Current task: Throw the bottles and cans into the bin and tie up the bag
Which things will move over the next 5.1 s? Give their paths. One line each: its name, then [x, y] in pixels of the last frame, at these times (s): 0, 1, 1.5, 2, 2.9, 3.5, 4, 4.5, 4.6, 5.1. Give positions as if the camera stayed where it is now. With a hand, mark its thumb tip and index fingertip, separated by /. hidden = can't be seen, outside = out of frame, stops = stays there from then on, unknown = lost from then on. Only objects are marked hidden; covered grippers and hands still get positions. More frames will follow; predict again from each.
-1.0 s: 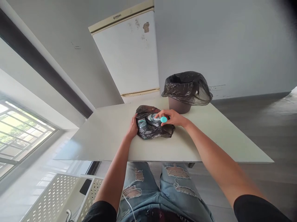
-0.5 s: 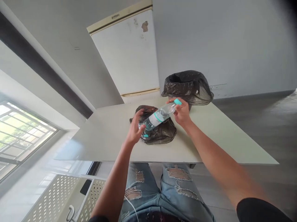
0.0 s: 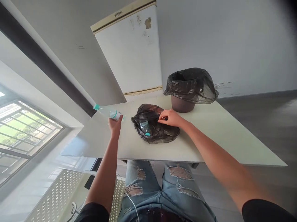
clear plastic bottle with teal cap: [145, 128] [145, 128] [145, 128] [145, 128] [149, 121] [97, 132] stops
orange soda can: hidden [163, 112] [142, 107] [123, 116] stops
black plastic bag: [156, 125] [157, 125] [159, 127] [156, 124] [157, 127] [156, 125] [156, 125] [157, 124] [158, 124] [165, 127]
left hand: [122, 115]/[116, 114] [128, 111]/[126, 108] [148, 111]/[139, 103] [128, 115]/[121, 113] [149, 132]/[144, 122] [105, 131]/[95, 132] [102, 131]/[90, 131] [155, 108]/[152, 104] [154, 109]/[152, 106] [151, 109]/[150, 111]
right hand: [157, 121]/[160, 122] [165, 116]/[162, 108] [163, 111]/[159, 106] [153, 129]/[149, 132] [154, 122]/[152, 116] [156, 121]/[152, 118] [157, 117]/[159, 121] [161, 116]/[155, 108] [161, 115]/[156, 109] [160, 122]/[158, 109]

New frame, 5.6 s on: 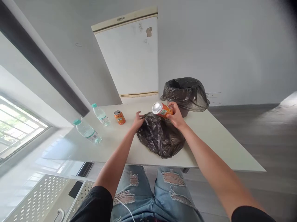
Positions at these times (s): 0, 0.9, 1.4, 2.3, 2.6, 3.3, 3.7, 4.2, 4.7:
orange soda can: [162, 110] [113, 133] stops
black plastic bag: [160, 134] [158, 133] [158, 134] [158, 148] [159, 153] [158, 145] [159, 139] [157, 138] [158, 146]
left hand: [145, 117]/[142, 113] [120, 135]/[113, 133] [136, 139]/[137, 133] [142, 137]/[139, 129] [141, 132]/[140, 123] [149, 128]/[146, 121] [148, 124]/[141, 117] [147, 134]/[142, 121] [132, 160]/[139, 159]
right hand: [166, 115]/[168, 106] [159, 114]/[158, 115] [163, 121]/[160, 122] [165, 134]/[163, 128] [170, 133]/[165, 131] [164, 136]/[165, 129] [155, 118]/[154, 116] [158, 117]/[155, 109] [191, 163]/[176, 160]

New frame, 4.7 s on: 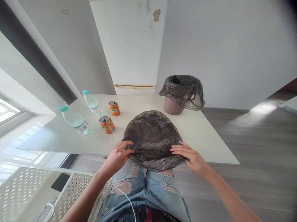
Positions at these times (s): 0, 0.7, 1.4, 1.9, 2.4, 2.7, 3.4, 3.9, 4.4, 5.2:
black plastic bag: [153, 140] [155, 124] [151, 123] [152, 122] [150, 118] [152, 116] [156, 118] [154, 116] [154, 116] [150, 119]
left hand: [126, 153]/[134, 152] [135, 112]/[134, 105] [151, 122]/[149, 113] [154, 120]/[154, 111] [149, 121]/[154, 120] [141, 108]/[142, 110] [146, 114]/[143, 116] [140, 115]/[140, 114] [141, 115]/[140, 117] [153, 127]/[148, 117]
right hand: [183, 156]/[170, 154] [168, 115]/[168, 117] [157, 122]/[159, 114] [157, 121]/[159, 114] [167, 109]/[162, 110] [161, 118]/[161, 107] [165, 113]/[163, 116] [158, 124]/[156, 117] [159, 116]/[159, 111] [153, 127]/[149, 117]

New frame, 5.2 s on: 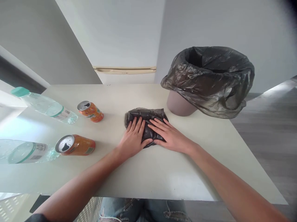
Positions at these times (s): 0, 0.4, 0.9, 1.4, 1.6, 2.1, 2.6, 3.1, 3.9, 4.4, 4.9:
black plastic bag: [147, 126] [148, 125] [148, 123] [158, 131] [157, 129] [150, 131] [151, 129] [147, 134] [156, 129] [151, 126] [151, 126]
left hand: [152, 139]/[145, 121] [154, 142]/[148, 122] [142, 129]/[147, 128] [152, 134]/[154, 122] [150, 134]/[150, 122] [147, 132]/[147, 119] [145, 130]/[147, 117] [135, 124]/[145, 123] [151, 135]/[149, 134] [144, 128]/[143, 124] [144, 127]/[147, 125]
right hand: [153, 141]/[147, 125] [156, 146]/[150, 125] [166, 124]/[163, 127] [166, 122]/[163, 120] [171, 124]/[162, 118] [154, 135]/[150, 121] [157, 130]/[156, 115] [164, 136]/[155, 125] [161, 125]/[161, 127] [153, 141]/[144, 129] [150, 138]/[145, 122]

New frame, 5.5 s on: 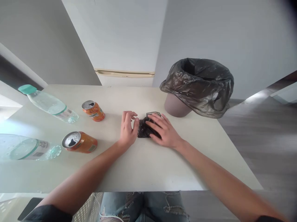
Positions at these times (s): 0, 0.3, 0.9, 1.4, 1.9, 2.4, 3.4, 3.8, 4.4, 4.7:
clear plastic bottle with teal cap: [26, 148] [26, 148] [26, 148] [26, 148] [26, 148] [26, 148] outside [159, 29] [140, 93] [140, 93]
black plastic bag: [148, 125] [145, 123] [216, 161] [186, 199] stops
small mauve waste bin: [182, 99] [182, 99] [182, 99] [182, 99] [180, 100] [136, 118] [138, 117] stops
black plastic bin liner: [199, 86] [199, 86] [199, 86] [199, 86] [191, 90] [127, 110] [130, 114] stops
left hand: [136, 118]/[137, 117] [138, 119]/[139, 118] [150, 128]/[146, 135] [150, 182]/[137, 163] [149, 186]/[136, 165] [143, 192]/[133, 168] [148, 189]/[136, 166] [150, 189]/[138, 165] [147, 190]/[137, 166] [145, 191]/[136, 167]
right hand: [151, 134]/[146, 122] [139, 133]/[133, 125] [210, 168]/[200, 152] [229, 151]/[234, 135] [190, 92]/[193, 84] [132, 115]/[132, 112] unknown

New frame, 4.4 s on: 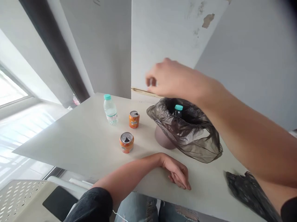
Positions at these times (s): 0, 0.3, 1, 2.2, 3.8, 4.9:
clear plastic bottle with teal cap: [110, 110] [110, 110] [219, 85] [209, 113] stops
black plastic bin liner: [185, 128] [185, 128] [185, 128] [191, 125] [188, 107] [198, 108]
left hand: [191, 195]/[174, 174] [190, 194]/[173, 174] [190, 190]/[172, 171] [187, 158]/[178, 163] [157, 114]/[161, 101] [194, 74]/[195, 80]
right hand: [149, 91]/[149, 92] [103, 105]/[98, 99] [248, 76]/[254, 68] [225, 136]/[214, 128] [218, 112]/[218, 95] [247, 81]/[226, 88]

